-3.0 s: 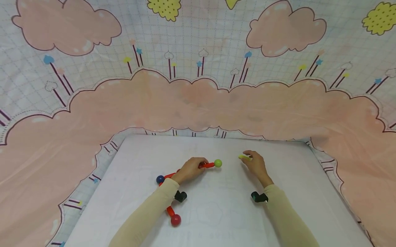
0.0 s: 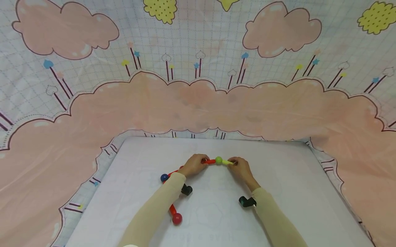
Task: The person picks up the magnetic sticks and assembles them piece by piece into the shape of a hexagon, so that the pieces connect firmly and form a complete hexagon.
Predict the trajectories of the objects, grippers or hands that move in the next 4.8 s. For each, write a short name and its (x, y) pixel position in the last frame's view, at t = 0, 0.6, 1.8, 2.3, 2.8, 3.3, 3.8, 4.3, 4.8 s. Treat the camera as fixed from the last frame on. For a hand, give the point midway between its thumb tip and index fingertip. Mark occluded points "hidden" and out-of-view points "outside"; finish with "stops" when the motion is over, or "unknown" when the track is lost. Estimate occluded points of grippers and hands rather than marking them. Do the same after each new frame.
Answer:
yellow-green magnetic stick: (228, 163) (228, 162) (233, 162) (232, 162) (234, 162) (233, 165) (231, 168) (230, 172) (230, 172)
chain of magnetic sticks and balls: (181, 169) (201, 163) (189, 167) (189, 167) (190, 166) stops
left hand: (204, 163) (196, 160) (175, 184) (171, 201) (173, 202) (178, 195) (181, 194) (184, 195) (187, 198)
right hand: (225, 163) (225, 163) (229, 162) (230, 163) (231, 163) (231, 166) (229, 169) (228, 168) (226, 171)

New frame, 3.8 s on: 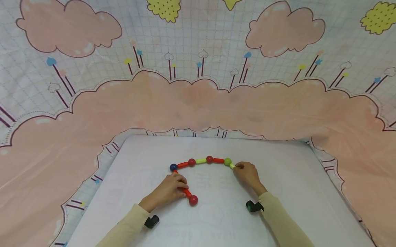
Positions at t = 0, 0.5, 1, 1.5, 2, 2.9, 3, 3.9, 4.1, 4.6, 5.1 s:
yellow-green magnetic stick: (233, 167) (231, 171) (231, 171) (230, 171) (225, 176) (218, 181) stops
left hand: (183, 193) (185, 193) (189, 196) (193, 199) (196, 194) (206, 189) (206, 189) (205, 192) (204, 191) (187, 168) (179, 166)
right hand: (231, 168) (229, 168) (228, 170) (226, 175) (221, 177) (214, 182) (213, 183) (214, 183) (216, 180) (218, 175) (218, 176)

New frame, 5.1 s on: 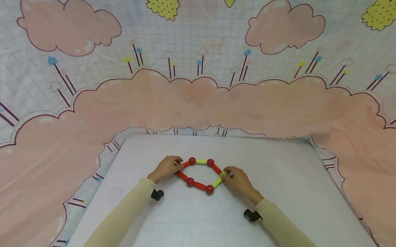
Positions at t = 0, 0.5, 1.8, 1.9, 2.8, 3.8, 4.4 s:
yellow-green magnetic stick: (217, 182) (219, 182) (219, 184) (219, 184) (218, 185) (213, 186) (208, 187)
chain of magnetic sticks and balls: (192, 161) (193, 160) (196, 157) (196, 157) (201, 155) (210, 156) (216, 158)
left hand: (180, 165) (182, 166) (187, 176) (189, 179) (190, 179) (189, 171) (191, 165)
right hand: (218, 174) (218, 174) (213, 161) (212, 161) (213, 161) (219, 164) (221, 168)

